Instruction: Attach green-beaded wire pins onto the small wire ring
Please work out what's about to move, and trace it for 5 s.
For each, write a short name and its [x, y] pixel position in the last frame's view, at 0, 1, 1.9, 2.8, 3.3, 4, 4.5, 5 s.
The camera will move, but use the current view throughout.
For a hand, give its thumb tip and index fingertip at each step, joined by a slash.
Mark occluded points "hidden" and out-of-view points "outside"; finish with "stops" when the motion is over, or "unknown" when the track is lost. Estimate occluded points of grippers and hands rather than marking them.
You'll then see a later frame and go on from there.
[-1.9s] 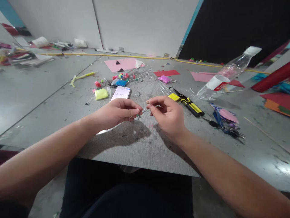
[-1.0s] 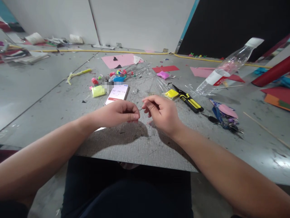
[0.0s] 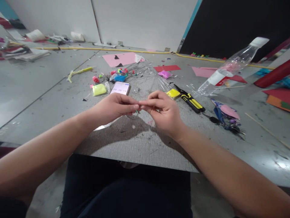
wire ring with stem and green beads: [135, 114] hidden [135, 112] [135, 113] [134, 115] [134, 106] [134, 112] [134, 113]
left hand: [140, 108]/[140, 110] [139, 111]/[141, 112] [134, 103]/[138, 99] [138, 107]/[140, 105] [139, 111]/[140, 112] [138, 114]/[137, 116] [134, 105]/[134, 107] [135, 105]/[135, 108]
right hand: [142, 106]/[138, 105] [142, 109]/[137, 113] [145, 100]/[147, 103] [142, 109]/[142, 110] [139, 108]/[143, 106] [141, 113]/[138, 117] [140, 124]/[139, 124] [137, 120]/[140, 114]

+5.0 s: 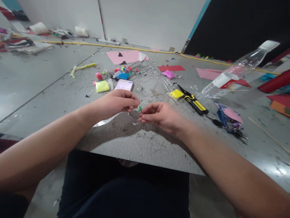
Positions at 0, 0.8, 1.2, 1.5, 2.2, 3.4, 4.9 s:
wire ring with stem and green beads: [137, 111] [137, 112] [137, 111] [137, 111] [139, 111] [139, 105] [136, 110]
left hand: [138, 103]/[138, 106] [139, 104]/[138, 107] [139, 104]/[138, 106] [139, 104]/[138, 106] [141, 107]/[140, 112] [141, 115]/[141, 116] [136, 105]/[135, 107]
right hand: [141, 118]/[143, 113] [139, 120]/[144, 124] [144, 122]/[149, 121] [144, 126]/[152, 124] [144, 117]/[151, 120] [143, 113]/[138, 115] [141, 109]/[145, 114]

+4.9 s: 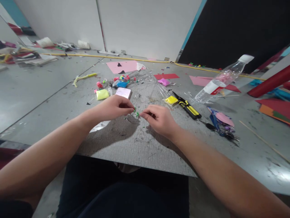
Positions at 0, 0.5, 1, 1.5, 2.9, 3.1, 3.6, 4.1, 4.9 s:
wire ring with stem and green beads: [135, 116] [135, 114] [135, 112] [135, 110] [138, 115] [132, 115] stops
left hand: [134, 112]/[133, 113] [138, 117]/[138, 120] [139, 119]/[139, 121] [138, 120]/[137, 122] [136, 118]/[133, 120] [129, 104]/[126, 102] [127, 104]/[123, 96] [120, 98]/[116, 95] [116, 104]/[116, 97]
right hand: [139, 115]/[143, 119] [140, 118]/[134, 114] [139, 117]/[134, 117] [137, 120]/[138, 119] [139, 119]/[141, 117] [141, 113]/[140, 115] [139, 113]/[140, 118] stops

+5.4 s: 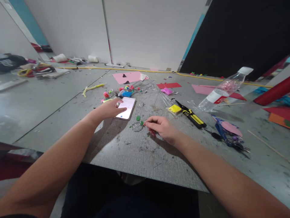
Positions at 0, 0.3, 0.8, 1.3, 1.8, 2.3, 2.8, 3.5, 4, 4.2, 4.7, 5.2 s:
wire ring with stem and green beads: [138, 125] [137, 125] [138, 124] [148, 121] [145, 123] [142, 124] [142, 126] [143, 124] stops
small green clay bead: hidden hidden hidden hidden hidden [153, 126] [154, 132] hidden hidden hidden hidden hidden
left hand: [127, 109]/[123, 104] [125, 108]/[123, 105] [128, 105]/[125, 104] [147, 127]/[145, 130] [147, 129]/[145, 130] [141, 125]/[141, 126] [150, 135]/[151, 126] [139, 126]/[140, 127] [140, 128]/[140, 129] [142, 127]/[140, 126] [145, 124]/[144, 127] [147, 127]/[144, 129]
right hand: [144, 124]/[146, 127] [143, 125]/[145, 128] [145, 122]/[147, 126] [150, 119]/[153, 125] [146, 129]/[151, 130] [150, 124]/[150, 123] [150, 134]/[151, 128] [150, 124]/[151, 129] [146, 126]/[146, 126] [147, 124]/[145, 128] [148, 126]/[139, 123] [147, 126]/[139, 122]

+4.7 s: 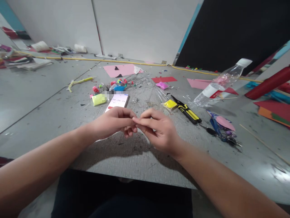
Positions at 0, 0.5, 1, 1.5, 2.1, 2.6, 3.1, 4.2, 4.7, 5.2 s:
small green clay bead: hidden hidden hidden hidden hidden hidden hidden [189, 128] [170, 136] [143, 131]
left hand: [138, 122]/[137, 126] [140, 127]/[137, 129] [136, 130]/[133, 136] [134, 135]/[132, 138] [134, 124]/[135, 123] [143, 136]/[144, 137] [140, 133]/[141, 136] [142, 136]/[142, 140] [138, 122]/[140, 126] [139, 130]/[145, 134]
right hand: [141, 125]/[130, 123] [140, 126]/[130, 122] [134, 134]/[136, 128] [136, 133]/[138, 128] [147, 108]/[148, 113] [147, 108]/[147, 115] [151, 113]/[148, 127] [180, 128]/[164, 126] [165, 140]/[156, 131] [148, 132]/[146, 136]

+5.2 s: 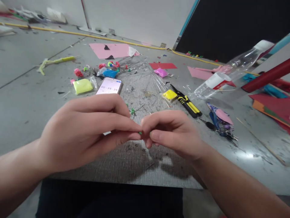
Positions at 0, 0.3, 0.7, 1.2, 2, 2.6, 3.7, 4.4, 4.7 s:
small green clay bead: [140, 133] [142, 135] [143, 138] [142, 139] [142, 141] [143, 141] [142, 150] [139, 145] hidden
left hand: [134, 132]/[143, 137] [135, 135]/[142, 140] [138, 134]/[142, 143] [129, 136]/[140, 141] [129, 137]/[138, 142] [135, 142]/[144, 145] [136, 147]/[143, 153] [134, 141]/[145, 147] [131, 134]/[138, 139]
right hand: [147, 135]/[144, 141] [145, 137]/[142, 149] [144, 139]/[141, 154] [143, 145]/[142, 155] [141, 145]/[140, 156] [141, 146]/[145, 156] [135, 159]/[146, 164] [131, 162]/[144, 155] [149, 113]/[148, 128]

